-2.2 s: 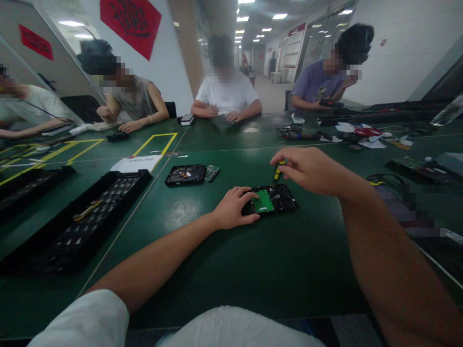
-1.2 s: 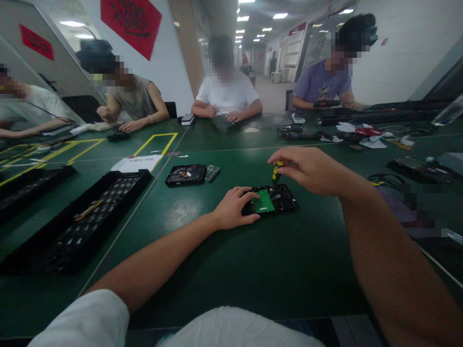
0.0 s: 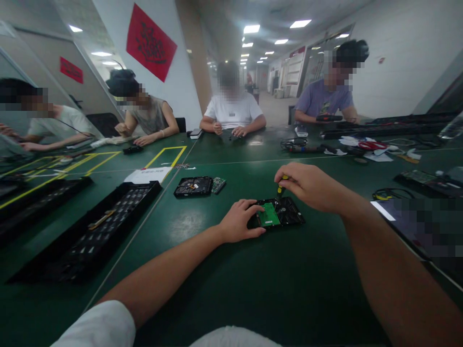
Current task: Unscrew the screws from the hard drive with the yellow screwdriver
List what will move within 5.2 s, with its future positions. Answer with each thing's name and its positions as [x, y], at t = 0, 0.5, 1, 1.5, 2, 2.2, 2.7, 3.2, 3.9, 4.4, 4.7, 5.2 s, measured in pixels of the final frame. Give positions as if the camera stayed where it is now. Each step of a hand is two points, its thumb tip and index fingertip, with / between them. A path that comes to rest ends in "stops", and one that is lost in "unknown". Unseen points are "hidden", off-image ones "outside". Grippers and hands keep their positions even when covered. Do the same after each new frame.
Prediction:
yellow and black screwdriver: [281, 188] [282, 190] [282, 190] [282, 189] [279, 189] [278, 189] hidden hidden [284, 194] [280, 197] stops
right hand: [282, 182]/[276, 184] [280, 183]/[278, 182] [272, 187]/[281, 187] [278, 183]/[276, 181] [274, 188]/[268, 184] [273, 192]/[271, 190] [274, 187]/[278, 185] [277, 188]/[281, 188] [281, 196]/[275, 193] stops

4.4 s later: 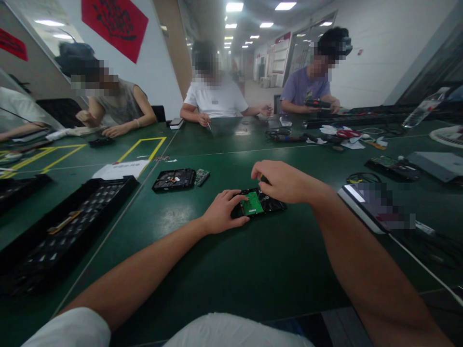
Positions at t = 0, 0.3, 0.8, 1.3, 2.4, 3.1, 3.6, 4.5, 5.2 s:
right hand: [262, 182]/[255, 179] [263, 180]/[263, 179] [263, 181]/[259, 179] [263, 182]/[258, 179] [256, 182]/[257, 176] [262, 180]/[257, 176] [260, 182]/[255, 175] [267, 176]/[257, 174] [264, 173]/[257, 174]

